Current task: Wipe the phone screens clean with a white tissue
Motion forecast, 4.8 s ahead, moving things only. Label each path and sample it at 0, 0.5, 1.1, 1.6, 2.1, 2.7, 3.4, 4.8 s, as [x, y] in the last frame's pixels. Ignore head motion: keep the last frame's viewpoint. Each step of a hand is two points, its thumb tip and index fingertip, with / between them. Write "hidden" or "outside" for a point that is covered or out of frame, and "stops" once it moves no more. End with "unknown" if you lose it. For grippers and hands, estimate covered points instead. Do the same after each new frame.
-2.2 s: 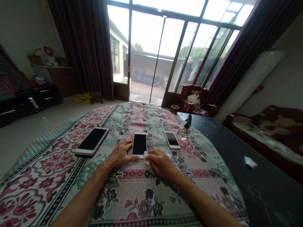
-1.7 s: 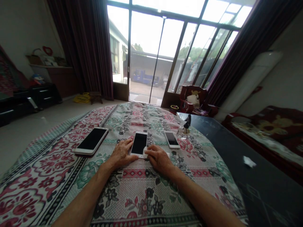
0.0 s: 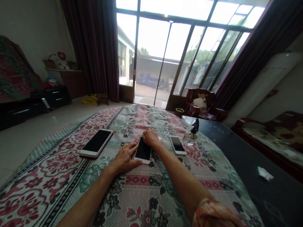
white tissue: [160, 138] [156, 142] [151, 148] [151, 154] [150, 159] [149, 163] [163, 163] [134, 160]
left hand: [140, 161]/[140, 147] [140, 161]/[141, 147] [141, 160]/[140, 148] [141, 160]/[140, 147] [141, 160]/[139, 148] [132, 157]/[140, 148] [133, 153]/[140, 152] [132, 152]/[140, 150]
right hand: [144, 134]/[144, 137] [152, 137]/[153, 141] [152, 151]/[150, 152] [152, 157]/[151, 158] [152, 162]/[153, 165] [150, 164]/[152, 168] [139, 164]/[139, 165] [138, 164]/[137, 167]

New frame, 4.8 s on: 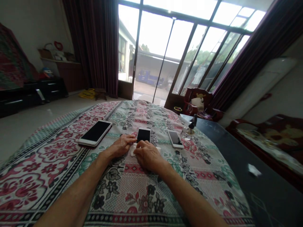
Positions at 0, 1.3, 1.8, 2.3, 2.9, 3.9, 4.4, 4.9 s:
white tissue: [134, 151] [149, 139] [150, 139] [148, 137] [151, 137] [140, 132] [149, 141] [151, 142]
left hand: [131, 144]/[139, 142] [146, 149]/[140, 134] [137, 150]/[143, 135] [137, 147]/[140, 134] [131, 140]/[134, 132] [140, 145]/[132, 129] stops
right hand: [137, 155]/[136, 157] [152, 141]/[149, 141] [153, 139]/[150, 140] [150, 139]/[146, 139] [154, 138]/[151, 138] [141, 132]/[139, 133] [152, 140]/[149, 142] [154, 143]/[150, 143]

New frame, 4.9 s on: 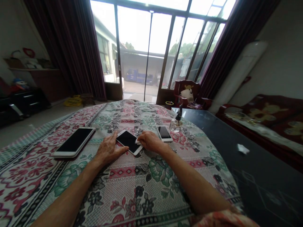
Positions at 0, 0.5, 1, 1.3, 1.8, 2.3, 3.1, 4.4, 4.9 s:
white tissue: [138, 141] [140, 143] [155, 155] [154, 156] [152, 142] [149, 144] [149, 144] [146, 149] [148, 151]
white smartphone: [129, 142] [132, 143] [131, 144] [130, 144] [124, 132] [124, 133] [126, 134] [121, 130] [116, 136]
left hand: [126, 147]/[118, 131] [131, 154]/[137, 135] [132, 155]/[137, 138] [132, 155]/[138, 139] [126, 140]/[130, 129] [128, 139]/[133, 129] [129, 140]/[134, 129] [129, 134]/[127, 126] [127, 137]/[119, 133]
right hand: [141, 141]/[137, 143] [144, 142]/[139, 143] [143, 144]/[140, 143] [144, 144]/[140, 142] [144, 130]/[142, 130] [139, 127]/[138, 126] [141, 127]/[137, 126] [135, 132]/[131, 133] [139, 135]/[135, 135]

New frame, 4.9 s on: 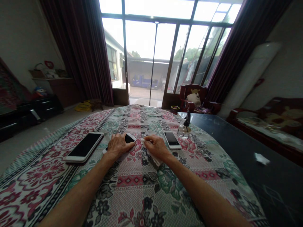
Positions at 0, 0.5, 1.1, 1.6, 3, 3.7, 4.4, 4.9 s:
white tissue: [156, 159] [156, 158] [158, 156] [159, 155] [150, 157] [152, 155] [151, 191] [151, 191]
white smartphone: [123, 141] [120, 148] [134, 148] [132, 150] [128, 140] [130, 139] [134, 147] [131, 146]
left hand: [134, 143]/[126, 138] [128, 150]/[122, 141] [126, 158]/[142, 143] [130, 165]/[143, 145] [133, 145]/[139, 138] [137, 143]/[141, 137] [136, 156]/[140, 142] [116, 142]/[119, 141]
right hand: [146, 142]/[142, 142] [146, 140]/[143, 140] [148, 137]/[146, 137] [148, 137]/[146, 137] [142, 137]/[139, 136] [144, 135]/[140, 134] [146, 141]/[144, 143] [135, 158]/[136, 141]

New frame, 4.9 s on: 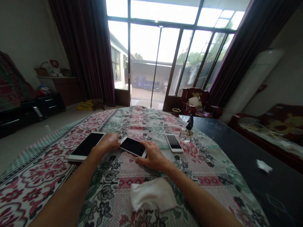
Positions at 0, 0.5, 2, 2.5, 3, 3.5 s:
white smartphone: [133, 147] [136, 145] [173, 140] stops
right hand: [138, 160]/[138, 143] [140, 159]/[142, 144] [171, 148]/[178, 141] [170, 149]/[179, 141] [167, 153]/[160, 147] [163, 155]/[158, 155]

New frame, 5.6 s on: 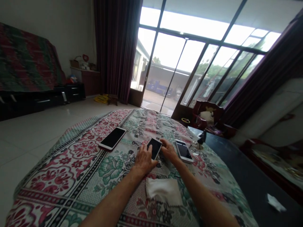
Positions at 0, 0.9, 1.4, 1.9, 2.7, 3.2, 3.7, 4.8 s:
white tissue: [164, 190] [164, 190] [164, 190] [164, 190] [162, 195] [162, 159] [151, 154] [151, 153]
left hand: [157, 162]/[151, 146] [151, 162]/[153, 146] [149, 161]/[153, 146] stops
right hand: [162, 147]/[158, 140] [165, 149]/[161, 142] [164, 151]/[160, 142] [165, 150]/[161, 142] [156, 194]/[152, 185] [161, 153]/[159, 151] [155, 159]/[150, 153] [156, 158]/[151, 151]

